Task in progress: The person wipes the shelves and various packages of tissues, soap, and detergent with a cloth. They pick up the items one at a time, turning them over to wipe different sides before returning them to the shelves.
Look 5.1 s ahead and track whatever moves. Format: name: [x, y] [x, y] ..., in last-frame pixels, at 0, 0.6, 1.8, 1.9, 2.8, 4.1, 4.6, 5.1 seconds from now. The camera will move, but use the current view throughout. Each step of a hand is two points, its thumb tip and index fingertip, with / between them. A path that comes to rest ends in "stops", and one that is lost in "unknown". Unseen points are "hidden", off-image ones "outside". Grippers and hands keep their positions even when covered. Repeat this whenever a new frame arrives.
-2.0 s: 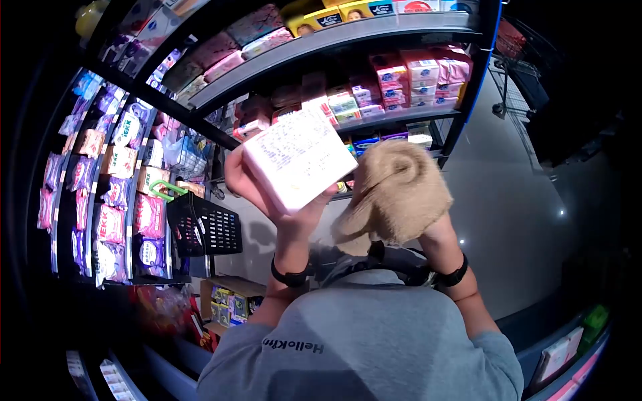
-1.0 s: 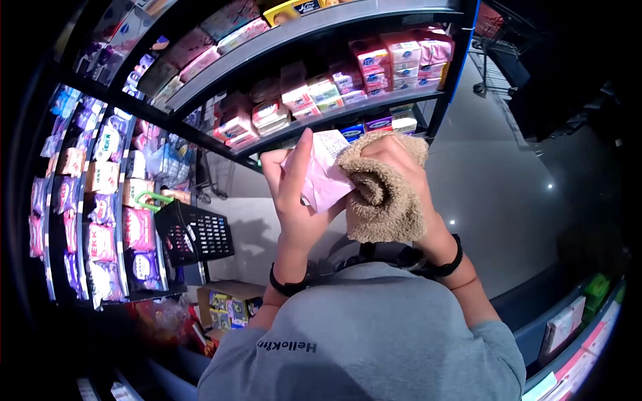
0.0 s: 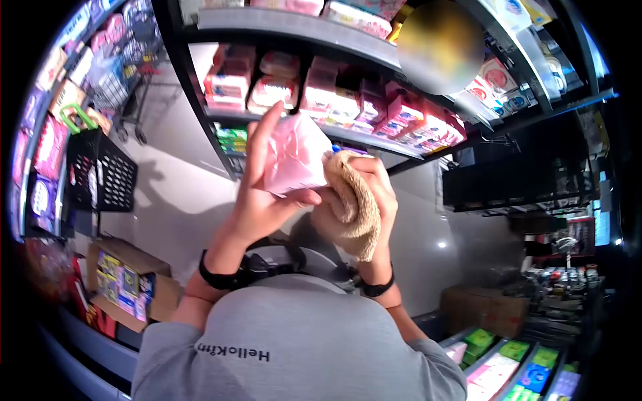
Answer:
tan cloth: [349, 206] [307, 178] [312, 168] [284, 174] [332, 189] [334, 222] [321, 232] [343, 207]
pink soap pack: [298, 155] [257, 134] [263, 141] [253, 146] [287, 145] [288, 165] [262, 169] [283, 167]
left hand: [328, 205]/[280, 104] [274, 165]/[251, 94] [295, 167]/[257, 96] [285, 167]/[245, 100] [302, 176]/[284, 102] [301, 191]/[287, 123] [240, 182]/[252, 117] [290, 194]/[236, 102]
right hand: [325, 189]/[339, 169] [292, 162]/[300, 144] [280, 142]/[299, 107] [265, 169]/[280, 121] [318, 163]/[325, 149] [315, 198]/[330, 185] [298, 206]/[314, 187] [328, 180]/[338, 151]

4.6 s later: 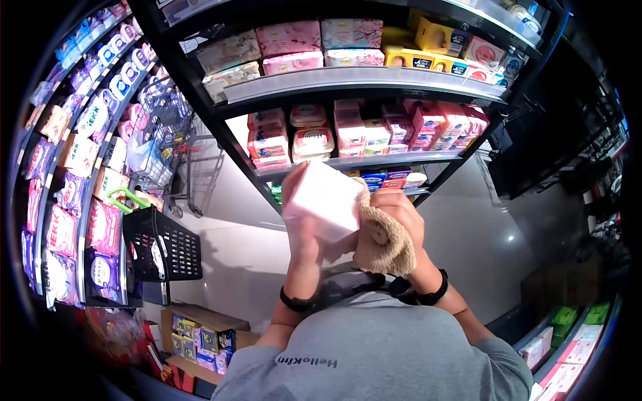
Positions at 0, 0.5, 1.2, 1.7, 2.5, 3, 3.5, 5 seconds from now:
tan cloth: [383, 241] [397, 217] [401, 210] [379, 230] [406, 208] [403, 215] [400, 184] [403, 201]
pink soap pack: [323, 203] [337, 196] [350, 190] [332, 196] [367, 185] [373, 205] [371, 193] [347, 129]
left hand: [309, 214]/[303, 165] [350, 213]/[287, 156] [367, 208]/[325, 166] [351, 216]/[303, 177] [386, 207]/[361, 160] [381, 201]/[367, 163] [377, 204]/[360, 153] [340, 143]/[320, 125]
right hand: [359, 225]/[368, 205] [378, 199]/[379, 173] [378, 196]/[386, 173] [347, 215]/[350, 196] [380, 201]/[398, 153] [380, 188]/[375, 176] [406, 169]/[392, 164] [416, 184]/[404, 184]

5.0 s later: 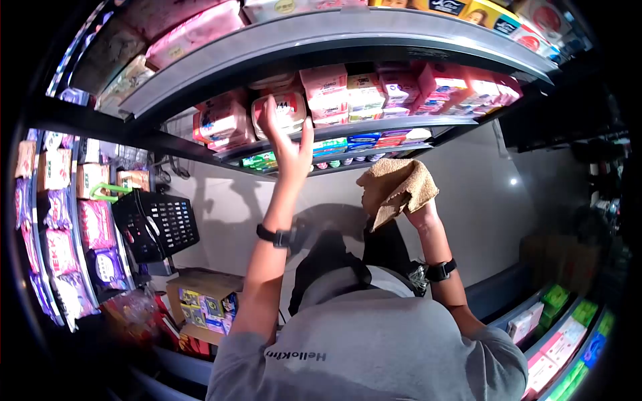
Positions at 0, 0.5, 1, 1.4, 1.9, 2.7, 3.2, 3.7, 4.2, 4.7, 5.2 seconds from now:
tan cloth: [398, 187] [373, 154] [361, 161] [363, 167] [360, 173] [354, 180] [351, 183] [356, 178] [363, 180] [357, 182] [352, 189]
yellow soap pack: [330, 144] [330, 144] [333, 153] [335, 158] [342, 186] [345, 187] [343, 186] [350, 188] [350, 184] [343, 183] [337, 183]
left hand: [309, 120]/[276, 99] [322, 160]/[319, 152] [325, 149]/[320, 140] [326, 152]/[326, 142] [345, 187]/[340, 174] [348, 188]/[344, 180] [345, 193]/[339, 178] [350, 197]/[345, 181] [351, 192]/[343, 174] [344, 186]/[335, 176] [328, 178]/[329, 171]
right hand: [417, 169]/[401, 163] [380, 143]/[373, 140] [361, 154]/[357, 147] [372, 153]/[361, 150] [364, 161]/[354, 159] [351, 179]/[348, 175] [348, 183]/[346, 174] [351, 177]/[346, 177] [349, 178]/[348, 176] [349, 184]/[348, 174] [349, 191]/[344, 184]

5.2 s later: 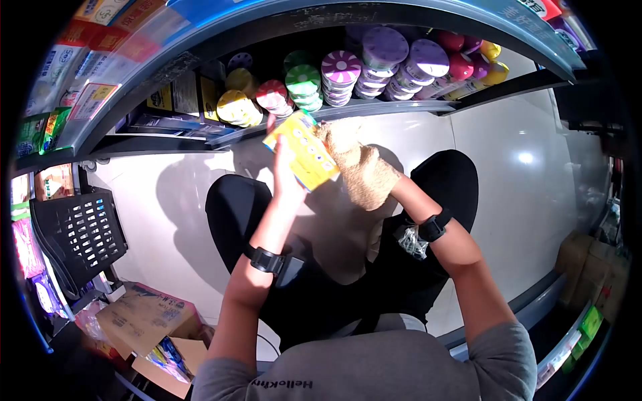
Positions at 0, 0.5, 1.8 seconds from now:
tan cloth: [359, 165] [368, 147] [371, 150]
yellow soap pack: [303, 150] [339, 175] [324, 152]
left hand: [281, 133]/[289, 115] [326, 148]/[325, 134] [334, 153]/[314, 121]
right hand: [349, 171]/[336, 150] [346, 156]/[341, 129] [345, 158]/[339, 121]

